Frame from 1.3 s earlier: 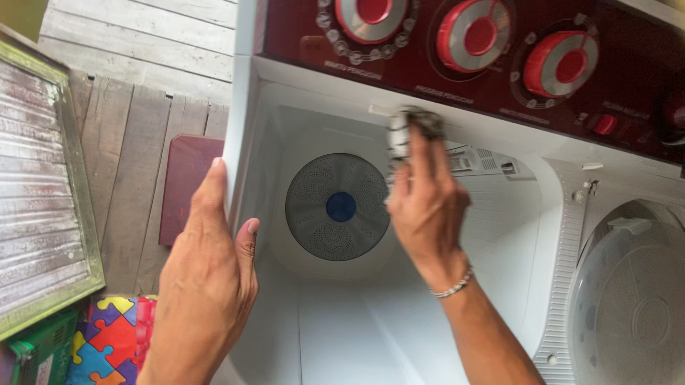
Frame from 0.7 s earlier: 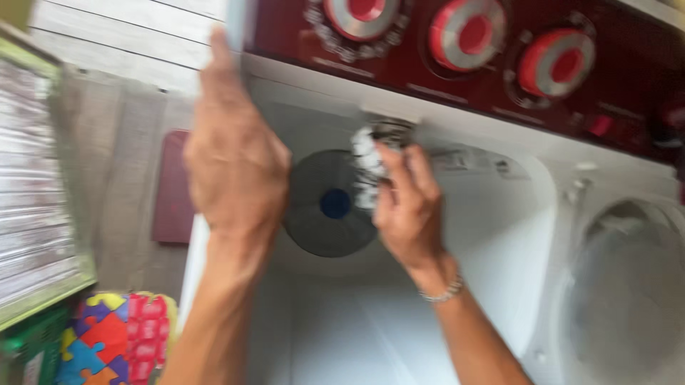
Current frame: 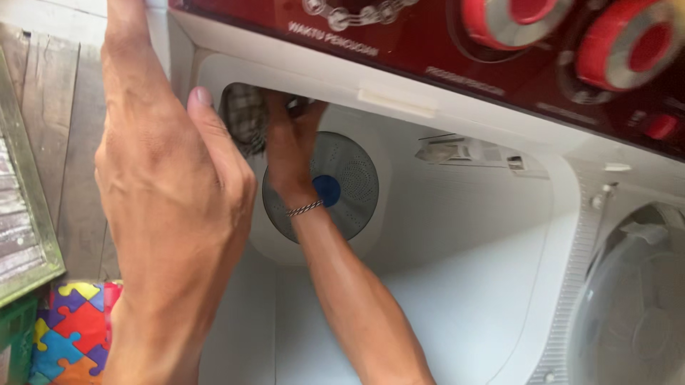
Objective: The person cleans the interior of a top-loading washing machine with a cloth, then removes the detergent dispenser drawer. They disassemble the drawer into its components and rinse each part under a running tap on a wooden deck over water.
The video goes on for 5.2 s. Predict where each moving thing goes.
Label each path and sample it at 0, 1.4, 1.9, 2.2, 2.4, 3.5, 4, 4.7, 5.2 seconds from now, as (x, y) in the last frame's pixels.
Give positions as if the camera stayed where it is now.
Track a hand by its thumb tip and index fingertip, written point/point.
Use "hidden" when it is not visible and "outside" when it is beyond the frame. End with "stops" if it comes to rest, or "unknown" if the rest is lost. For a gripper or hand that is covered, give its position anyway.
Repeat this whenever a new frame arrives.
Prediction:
black and white checked cloth: (246, 118) (370, 138) (298, 123) (276, 202) (270, 238) (285, 210) (382, 178) (368, 243) (404, 221)
left hand: (189, 128)/(130, 29) (198, 117)/(173, 96) (206, 128)/(140, 14) (217, 138)/(162, 30) (205, 132)/(151, 28) (170, 131)/(128, 77) (187, 132)/(148, 97) (164, 148)/(127, 105) (185, 129)/(102, 19)
right hand: (270, 91)/(303, 69) (368, 153)/(373, 135) (290, 134)/(285, 119) (269, 224)/(265, 209) (276, 265)/(264, 252) (283, 224)/(284, 211) (383, 202)/(379, 186) (353, 266)/(359, 255) (416, 242)/(423, 231)

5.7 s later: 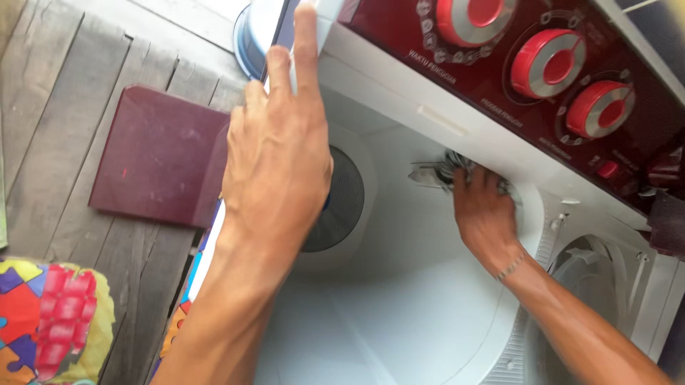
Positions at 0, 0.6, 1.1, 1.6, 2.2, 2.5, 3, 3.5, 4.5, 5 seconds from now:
black and white checked cloth: (458, 167) hidden hidden (282, 139) (304, 141) (251, 223) (252, 166) (276, 201) (322, 266) (324, 296)
left hand: (294, 125)/(293, 7) (298, 120)/(305, 3) (316, 100)/outside (316, 93)/outside (313, 93)/outside (317, 96)/outside (308, 93)/outside (302, 107)/(279, 6) (305, 107)/(289, 13) (306, 106)/(292, 13)
right hand: (470, 202)/(467, 174) (403, 95)/(401, 91) (370, 77)/(363, 57) (269, 128)/(265, 131) (267, 129)/(232, 123) (230, 218)/(229, 214) (263, 150)/(257, 148) (287, 134)/(287, 131) (313, 270)/(311, 262) (314, 298)/(324, 298)

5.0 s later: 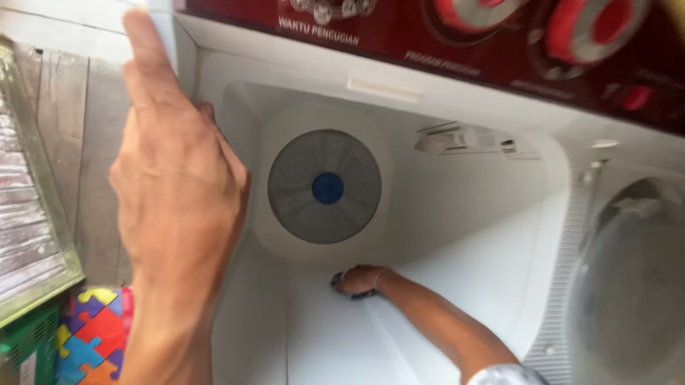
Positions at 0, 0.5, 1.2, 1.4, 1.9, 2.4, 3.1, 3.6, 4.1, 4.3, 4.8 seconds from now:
black and white checked cloth: (348, 287) (313, 369) (355, 344) (429, 297) (425, 335) (393, 345) outside (500, 374) (432, 381) outside outside
left hand: (198, 122)/(120, 28) (196, 130)/(135, 47) (192, 132)/(195, 115) (196, 134)/(204, 117) (195, 126)/(185, 101) (190, 118)/(118, 29) (375, 364)/(367, 322) (381, 378)/(373, 358) outside/(289, 384) outside outside
right hand: (336, 290)/(350, 287) (287, 340)/(291, 342) (354, 352)/(383, 359) (434, 319)/(437, 302) (436, 345)/(459, 345) (396, 363)/(421, 365) outside outside outside outside outside

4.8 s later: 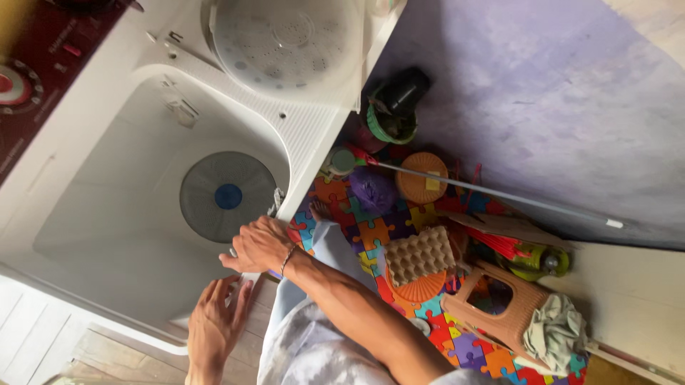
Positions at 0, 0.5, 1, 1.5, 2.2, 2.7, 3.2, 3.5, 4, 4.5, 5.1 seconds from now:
black and white checked cloth: (275, 205) (209, 216) (245, 164) (272, 200) (289, 225) (263, 249) (232, 278) (210, 298) (61, 251) (88, 244) (218, 283)
left hand: (246, 283)/(236, 279) (260, 290)/(237, 274) (285, 233)/(265, 221) (218, 225)/(221, 232) (11, 270)/outside (8, 282)/outside (3, 281)/outside outside outside outside outside
right hand: (222, 256)/(254, 251) (211, 214)/(213, 197) (250, 197)/(261, 185) (294, 213)/(302, 205) (275, 231)/(281, 231) (224, 266)/(232, 262) (183, 279)/(192, 278) (179, 293)/(193, 298) (44, 231)/(38, 245) (65, 226)/(79, 228) (220, 285)/(221, 278)

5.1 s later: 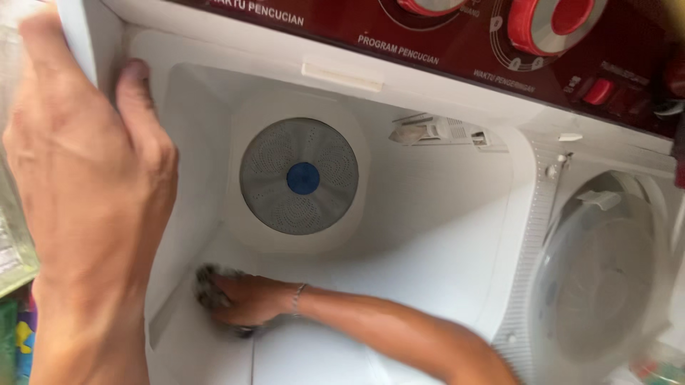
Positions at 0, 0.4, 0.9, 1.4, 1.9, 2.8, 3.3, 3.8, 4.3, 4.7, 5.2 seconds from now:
black and white checked cloth: (217, 294) (448, 273) (438, 298) (439, 303) (436, 299) (431, 305) (437, 301) (422, 307) (434, 307) (441, 306) (451, 307)
left hand: (124, 84)/(76, 44) (400, 195)/(410, 173) (470, 163)/(481, 136) (489, 152)/(486, 144) (491, 154)/(485, 143) (489, 155)/(485, 141) (488, 154)/(483, 147) (488, 157)/(484, 144) (492, 156)/(487, 142) (481, 156)/(476, 147) (474, 156)/(470, 147)
right hand: (220, 315)/(222, 280) (434, 319)/(435, 283) (442, 339)/(450, 325) (440, 334)/(451, 325) (437, 330)/(451, 324) (447, 319)/(452, 327) (446, 324)/(449, 325) (443, 332)/(447, 341) (438, 340)/(446, 331) (452, 344)/(456, 330) (457, 342)/(458, 331)

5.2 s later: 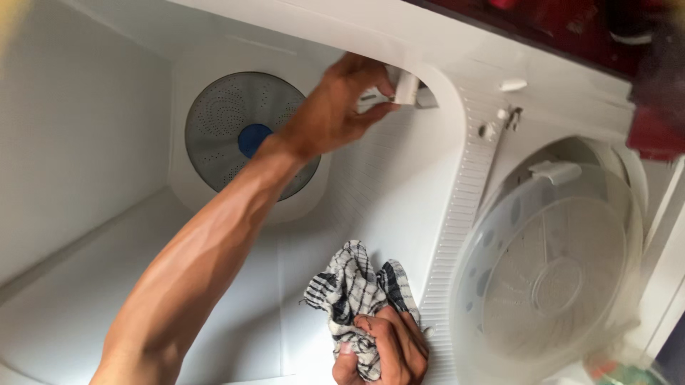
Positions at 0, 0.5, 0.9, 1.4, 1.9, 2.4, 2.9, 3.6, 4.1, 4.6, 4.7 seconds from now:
black and white checked cloth: (356, 294) (363, 292) (359, 293) (361, 302) (373, 338) outside hidden hidden hidden hidden hidden
long white plastic dispenser drawer: (385, 91) (370, 87) (350, 84) (296, 92) (175, 234) hidden hidden hidden hidden hidden hidden
left hand: (395, 109)/(388, 98) (373, 113)/(363, 101) (357, 115)/(349, 107) (284, 100)/(268, 85) (44, 305)/(8, 185) unknown
right hand: (352, 337)/(362, 323) (351, 337)/(360, 321) (345, 333)/(355, 317) (346, 339)/(359, 323) (408, 370)/(401, 328) outside unknown

